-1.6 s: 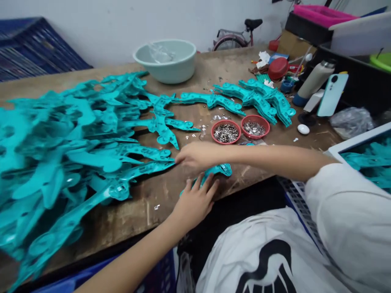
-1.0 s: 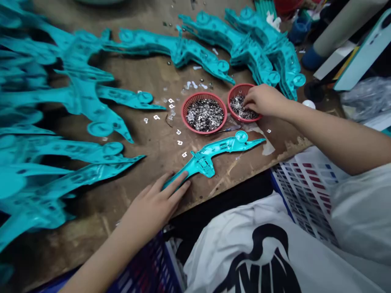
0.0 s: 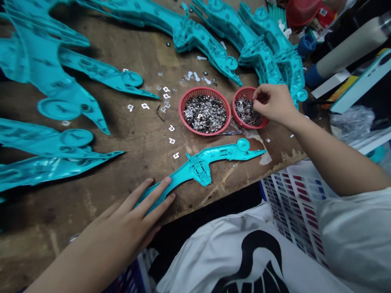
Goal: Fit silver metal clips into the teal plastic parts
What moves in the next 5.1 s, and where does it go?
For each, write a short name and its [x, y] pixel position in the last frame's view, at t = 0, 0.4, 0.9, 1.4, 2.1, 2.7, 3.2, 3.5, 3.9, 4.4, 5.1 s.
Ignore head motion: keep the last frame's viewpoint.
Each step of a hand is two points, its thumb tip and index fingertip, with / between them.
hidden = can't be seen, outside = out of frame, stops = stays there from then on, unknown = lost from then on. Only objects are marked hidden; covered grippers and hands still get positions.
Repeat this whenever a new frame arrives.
small silver metal clip: hidden hidden [251, 101] [234, 144] [233, 144] [229, 147] [230, 148] [230, 147] [229, 150] [228, 153] hidden
left hand: [147, 217]/[173, 200] [146, 217]/[172, 199] [147, 217]/[173, 200] [158, 223]/[182, 205] [157, 218]/[182, 203] [161, 218]/[182, 202] [163, 221]/[183, 202] [165, 222]/[183, 202] [161, 221]/[182, 203] stops
right hand: [249, 102]/[247, 100] [252, 107]/[245, 105] [250, 105]/[245, 104] [237, 146]/[234, 151] [233, 147]/[232, 147] [232, 146]/[226, 150] [232, 148]/[227, 152] [232, 147]/[228, 153] [230, 150]/[227, 153] [229, 154]/[231, 156] [229, 145]/[216, 143]

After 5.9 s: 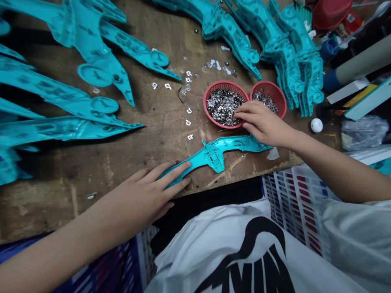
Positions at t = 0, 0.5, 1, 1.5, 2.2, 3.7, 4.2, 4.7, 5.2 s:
left hand: [171, 196]/[188, 183] [172, 198]/[188, 183] [172, 198]/[188, 182] [173, 197]/[188, 182] [172, 197]/[188, 182] [158, 189]/[187, 181] [158, 190]/[186, 181] [167, 192]/[187, 181] [168, 191]/[187, 181]
right hand: [241, 126]/[228, 120] [248, 115]/[241, 115] [247, 125]/[233, 124] [243, 125]/[234, 122] [242, 126]/[237, 124] [243, 117]/[236, 112] [242, 128]/[235, 123] [245, 124]/[234, 117] [245, 124]/[235, 120]

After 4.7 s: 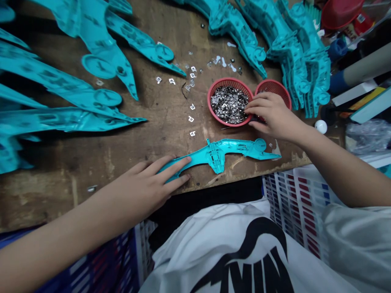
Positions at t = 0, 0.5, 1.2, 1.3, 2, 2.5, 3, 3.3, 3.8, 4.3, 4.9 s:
small silver metal clip: hidden hidden [245, 122] [241, 135] [239, 148] [235, 148] [236, 147] [237, 149] [238, 148] [237, 148] hidden
left hand: [167, 188]/[188, 178] [168, 187]/[188, 178] [155, 180]/[191, 174] [152, 179]/[191, 172] [150, 180]/[189, 172] [152, 179]/[189, 171] [154, 176]/[188, 170] [156, 176]/[188, 170] [155, 177]/[188, 171] [156, 177]/[188, 171] [158, 174]/[187, 169]
right hand: [248, 123]/[237, 115] [248, 123]/[238, 119] [248, 123]/[241, 125] [245, 134]/[239, 139] [242, 146]/[235, 152] [240, 148]/[230, 151] [240, 148]/[232, 151] stops

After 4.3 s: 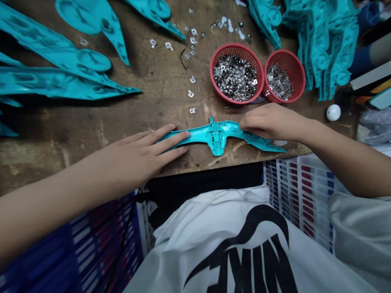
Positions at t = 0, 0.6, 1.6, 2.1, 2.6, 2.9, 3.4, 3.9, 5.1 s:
teal plastic part: [216, 136] [214, 135] [215, 137] [214, 137] [174, 141] [159, 142] [160, 142] [172, 143] [184, 144]
small screwdriver: [247, 103] [247, 103] [247, 103] [247, 103] [247, 103] [243, 106] [242, 118] [212, 138] hidden
left hand: [152, 155]/[187, 152] [155, 153]/[186, 150] [154, 148]/[185, 150] [157, 155]/[187, 150] [174, 150]/[160, 155] [179, 151]/[189, 140] [172, 162]/[184, 149] [193, 160]/[197, 128] [194, 151]/[202, 123]
right hand: [244, 129]/[238, 134] [245, 128]/[237, 134] [244, 128]/[239, 136] [243, 130]/[238, 133] [251, 115]/[243, 119] [250, 112]/[247, 117] [251, 120]/[247, 121] [218, 141]/[218, 138] [223, 135]/[214, 133]

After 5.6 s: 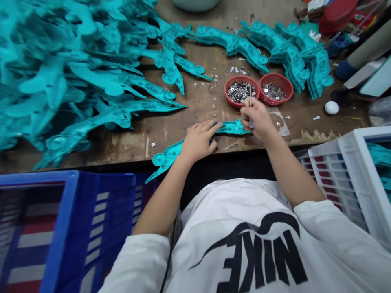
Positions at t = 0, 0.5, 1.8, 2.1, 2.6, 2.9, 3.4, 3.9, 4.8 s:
teal plastic part: [208, 133] [208, 135] [206, 134] [207, 132] [205, 134] [206, 134] [205, 139] outside [234, 39]
small screwdriver: [250, 104] hidden [222, 125] [219, 131] [218, 112] [214, 111] [208, 109] stops
left hand: [214, 140]/[221, 124] [214, 140]/[220, 125] [208, 128]/[205, 111] [207, 130]/[204, 109] [205, 128]/[206, 131] [209, 128]/[203, 136] [187, 150]/[185, 140] [200, 133]/[200, 121] [198, 135]/[203, 130]

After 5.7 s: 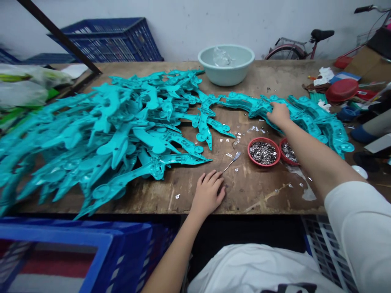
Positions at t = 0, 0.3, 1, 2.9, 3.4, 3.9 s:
teal plastic part: [206, 103] [206, 103] [206, 103] [205, 102] [202, 88] [233, 190]
left hand: [220, 186]/[224, 181] [220, 186]/[224, 181] [220, 186]/[224, 181] [212, 128]/[200, 119] [202, 135]/[192, 124] [207, 203]/[210, 186]

